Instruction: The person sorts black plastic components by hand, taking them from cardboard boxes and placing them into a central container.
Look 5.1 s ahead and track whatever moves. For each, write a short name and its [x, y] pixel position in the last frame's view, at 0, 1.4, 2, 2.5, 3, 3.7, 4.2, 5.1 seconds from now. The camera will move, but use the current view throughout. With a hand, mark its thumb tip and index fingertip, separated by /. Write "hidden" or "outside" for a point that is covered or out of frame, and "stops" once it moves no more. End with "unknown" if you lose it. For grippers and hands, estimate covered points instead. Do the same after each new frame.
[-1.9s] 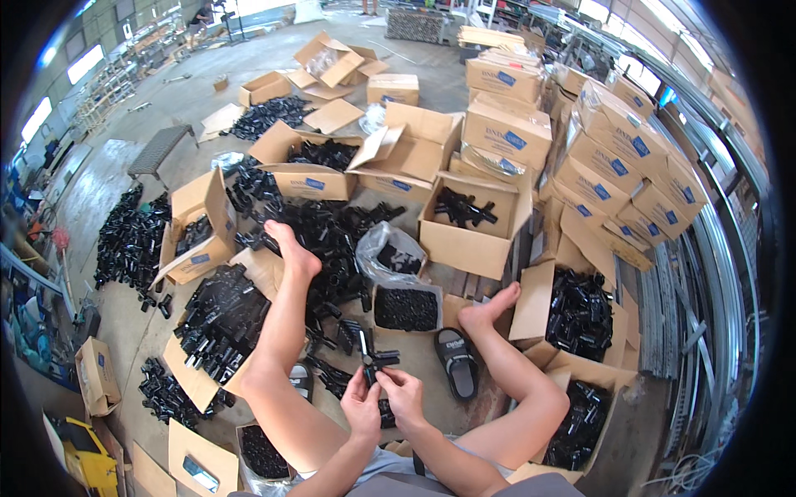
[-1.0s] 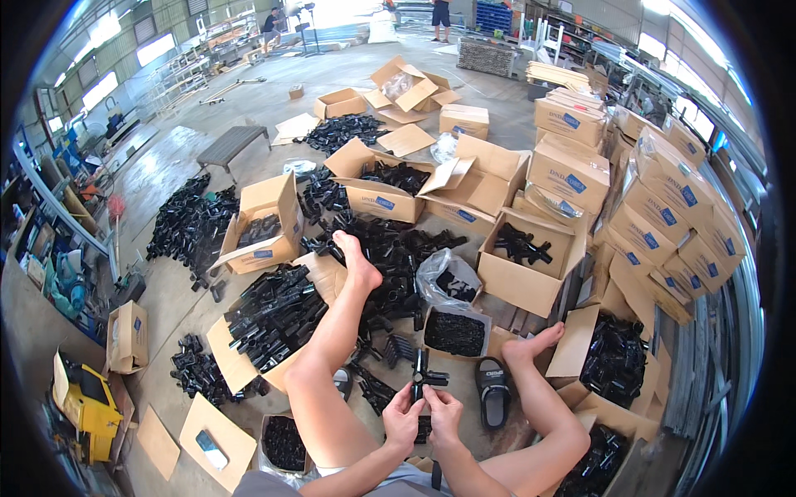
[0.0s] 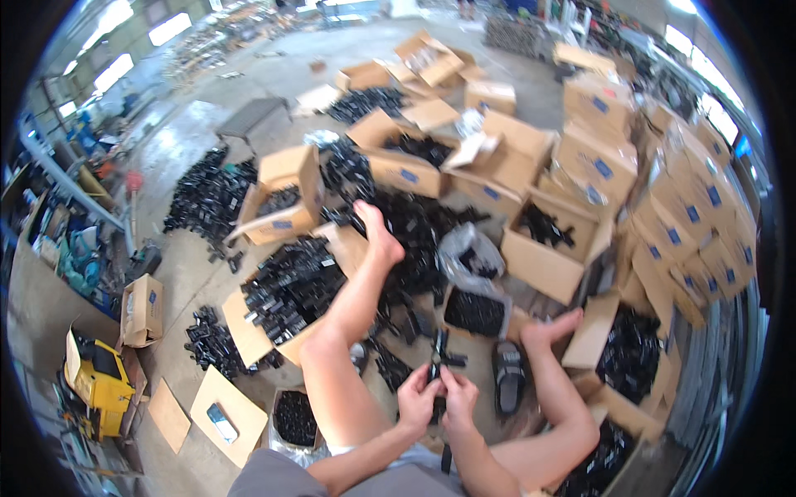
black cross-shaped pipe joint: [440, 359] [540, 229] hidden hidden hidden hidden hidden hidden
black hinged pipe joint: hidden hidden hidden [429, 362] [449, 375] [455, 379] [447, 378] [413, 369]
left hand: [438, 378]/[430, 360] [423, 365]/[414, 354] [412, 343]/[408, 332] [422, 370]/[413, 359] [439, 373]/[444, 370] [449, 390]/[457, 381] [445, 395]/[451, 387] [419, 377]/[410, 376]
right hand: [443, 367]/[440, 368] [550, 258]/[547, 260] [454, 371]/[451, 372] [444, 377]/[448, 376] [464, 372]/[464, 366] [467, 375]/[467, 370] [458, 376]/[460, 369] [456, 321]/[460, 320]

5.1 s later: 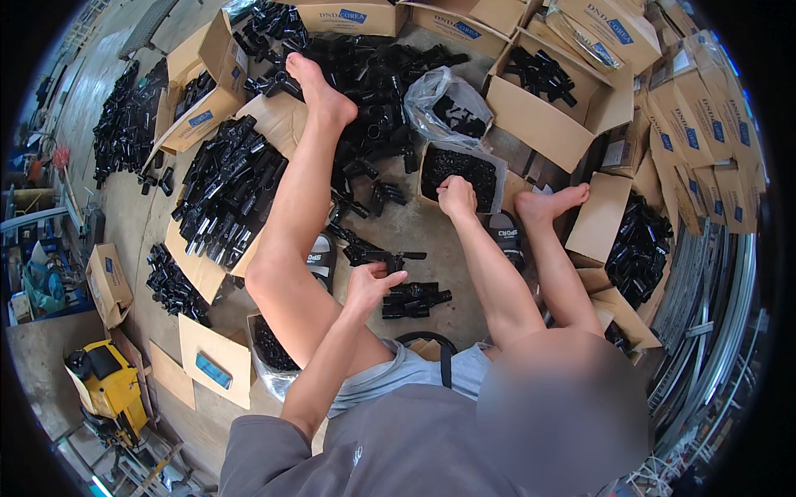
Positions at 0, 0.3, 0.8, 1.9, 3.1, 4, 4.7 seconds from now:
black hinged pipe joint: [393, 261] [395, 261] [395, 257] [446, 274] [387, 238] [400, 246] [418, 240]
left hand: [403, 274]/[391, 269] [403, 275]/[395, 267] [401, 272]/[408, 259] [448, 294]/[437, 266] [382, 248]/[380, 243] [398, 256]/[395, 248] [415, 258]/[405, 244]
right hand: [439, 190]/[444, 188] [443, 190]/[448, 189] [440, 274]/[442, 266] [458, 280]/[447, 276] [486, 175]/[486, 175] [483, 179]/[484, 176] [434, 250]/[435, 242]

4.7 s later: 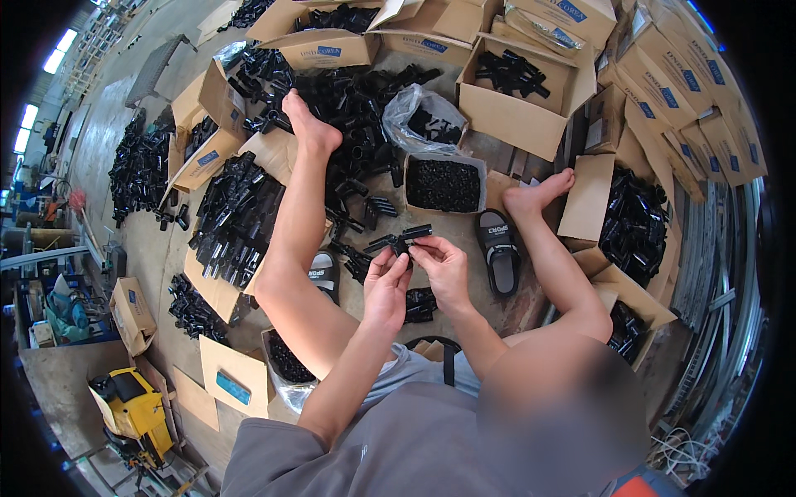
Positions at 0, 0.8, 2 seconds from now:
left hand: [399, 258]/[390, 247] [411, 270]/[400, 257] [411, 271]/[400, 260]

